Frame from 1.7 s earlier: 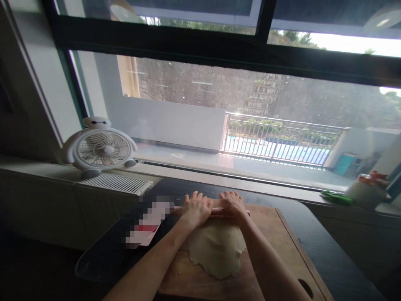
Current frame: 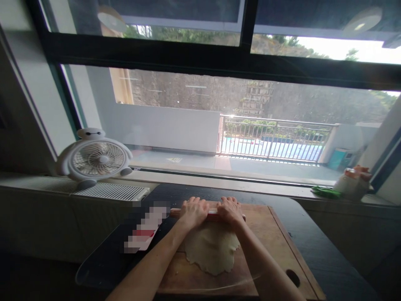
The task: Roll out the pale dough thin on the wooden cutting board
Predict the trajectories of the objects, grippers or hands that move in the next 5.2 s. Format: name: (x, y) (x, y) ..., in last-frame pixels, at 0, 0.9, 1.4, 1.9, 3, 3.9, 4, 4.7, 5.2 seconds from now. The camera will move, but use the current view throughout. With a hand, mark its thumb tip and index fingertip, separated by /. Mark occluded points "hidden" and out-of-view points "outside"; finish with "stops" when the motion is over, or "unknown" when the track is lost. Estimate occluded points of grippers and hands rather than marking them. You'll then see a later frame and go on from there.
wooden rolling pin with red label: (210, 215) (209, 215) (210, 215) (209, 226) (215, 235) (215, 230) (214, 234) (215, 222) (214, 229)
left hand: (208, 204)/(205, 205) (207, 202)/(205, 205) (207, 205)/(205, 207) (199, 216)/(200, 217) (197, 216)/(198, 211) (203, 212)/(201, 203) (203, 216)/(201, 205) (205, 204)/(202, 198) (205, 213)/(202, 204)
right hand: (220, 202)/(222, 201) (220, 202)/(221, 202) (221, 205)/(221, 205) (226, 231)/(223, 219) (229, 228)/(226, 228) (226, 223)/(225, 221) (226, 227)/(225, 225) (224, 210)/(225, 213) (226, 220)/(225, 222)

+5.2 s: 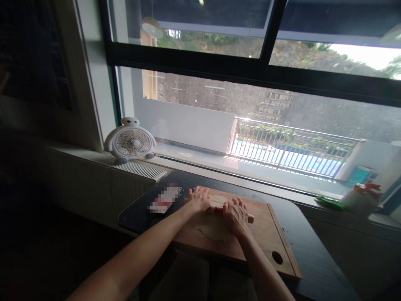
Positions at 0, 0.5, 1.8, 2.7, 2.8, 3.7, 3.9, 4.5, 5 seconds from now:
wooden rolling pin with red label: (217, 210) (218, 204) (218, 203) (218, 203) (218, 204) (218, 204) (218, 203) (218, 206) (219, 200)
left hand: (211, 196)/(209, 189) (211, 189)/(210, 184) (210, 188)/(208, 185) (211, 187)/(209, 185) (210, 188)/(209, 185) (210, 187)/(209, 186) (210, 187)/(209, 186) (212, 191)/(208, 189) (212, 185)/(209, 183)
right hand: (227, 203)/(227, 206) (229, 195)/(228, 199) (229, 194)/(229, 198) (229, 194)/(228, 197) (229, 194)/(229, 197) (229, 194)/(229, 197) (229, 193)/(228, 197) (229, 198)/(229, 199) (229, 191)/(229, 193)

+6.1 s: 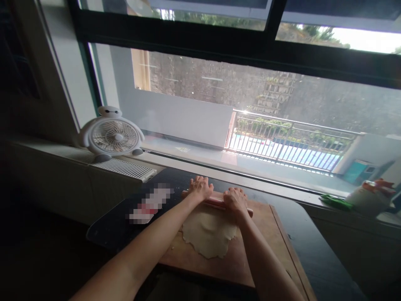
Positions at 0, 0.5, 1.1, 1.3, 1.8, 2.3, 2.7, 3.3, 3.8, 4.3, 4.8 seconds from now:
wooden rolling pin with red label: (216, 202) (216, 204) (217, 202) (217, 199) (216, 205) (216, 209) (216, 203) (216, 209) (217, 203) (216, 206) (215, 221)
left hand: (212, 185)/(208, 183) (210, 189)/(206, 188) (213, 184)/(208, 184) (212, 180)/(208, 180) (211, 192)/(207, 192) (211, 197)/(207, 200) (212, 189)/(208, 186) (211, 197)/(207, 197) (212, 191)/(208, 189) (212, 195)/(208, 195) (206, 216)/(210, 210)
right hand: (228, 192)/(229, 194) (228, 195)/(229, 198) (229, 191)/(230, 193) (229, 188)/(230, 188) (229, 197)/(229, 200) (229, 202)/(229, 206) (229, 194)/(229, 198) (229, 204)/(230, 206) (230, 196)/(229, 200) (229, 201)/(229, 204) (230, 229)/(232, 220)

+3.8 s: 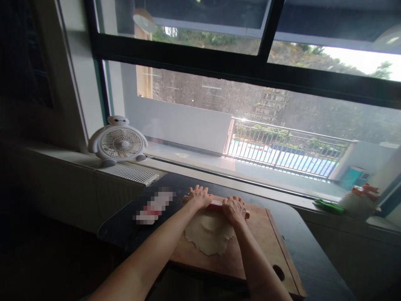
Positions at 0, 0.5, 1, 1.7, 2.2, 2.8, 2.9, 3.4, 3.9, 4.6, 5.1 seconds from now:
wooden rolling pin with red label: (216, 207) (215, 209) (215, 221) (216, 216) (214, 224) (214, 222) (214, 225) (213, 231) (214, 217) (214, 223) (214, 213)
left hand: (211, 195)/(207, 193) (211, 199)/(207, 199) (206, 217)/(210, 212) (212, 205)/(209, 208) (207, 216)/(208, 217) (210, 211)/(208, 215) (209, 215)/(208, 218) (205, 221)/(207, 212) (211, 201)/(207, 200) (212, 211)/(212, 203) (215, 198)/(211, 196)
right hand: (228, 200)/(227, 203) (227, 204)/(227, 207) (228, 229)/(229, 221) (223, 220)/(226, 217) (225, 230)/(228, 227) (224, 227)/(225, 221) (225, 232)/(226, 223) (226, 238)/(227, 236) (225, 211)/(225, 212) (228, 222)/(226, 219) (227, 202)/(226, 207)

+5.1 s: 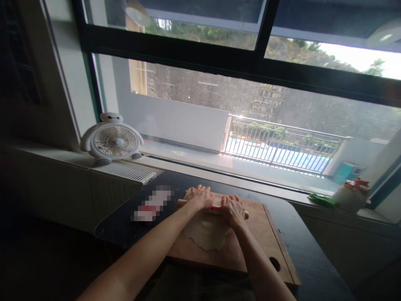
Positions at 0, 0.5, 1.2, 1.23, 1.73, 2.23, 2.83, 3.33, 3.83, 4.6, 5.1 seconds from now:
wooden rolling pin with red label: (212, 209) (212, 208) (207, 204) (206, 203) (207, 204) (215, 216) (218, 212) (217, 217) (220, 210) (219, 215) (219, 216)
left hand: (213, 195)/(209, 193) (208, 191)/(206, 192) (200, 194)/(200, 191) (199, 193)/(199, 190) (202, 194)/(200, 192) (214, 200)/(211, 195) (220, 196)/(218, 196) (218, 201)/(215, 199) (223, 198)/(221, 192) (223, 199)/(219, 194) unknown
right hand: (225, 198)/(224, 203) (224, 198)/(224, 203) (214, 191)/(214, 195) (213, 190)/(214, 194) (215, 195)/(214, 200) (222, 230)/(222, 215) (226, 224)/(225, 211) (226, 231)/(225, 217) (228, 225)/(229, 212) (225, 231)/(226, 215) (225, 234)/(225, 216)

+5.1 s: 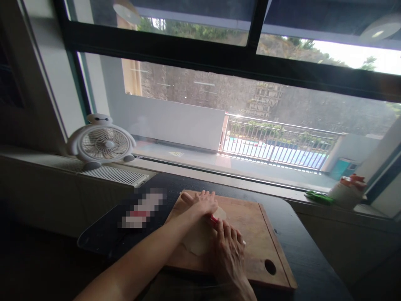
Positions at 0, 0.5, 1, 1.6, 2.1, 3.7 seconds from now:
wooden rolling pin with red label: (212, 219) (208, 225) (210, 220) (205, 230) (209, 222) (206, 225)
right hand: (218, 238)/(218, 219) (217, 247)/(214, 226) (217, 241)/(216, 223) (214, 254)/(210, 231) (213, 240)/(214, 227) (211, 248)/(208, 227)

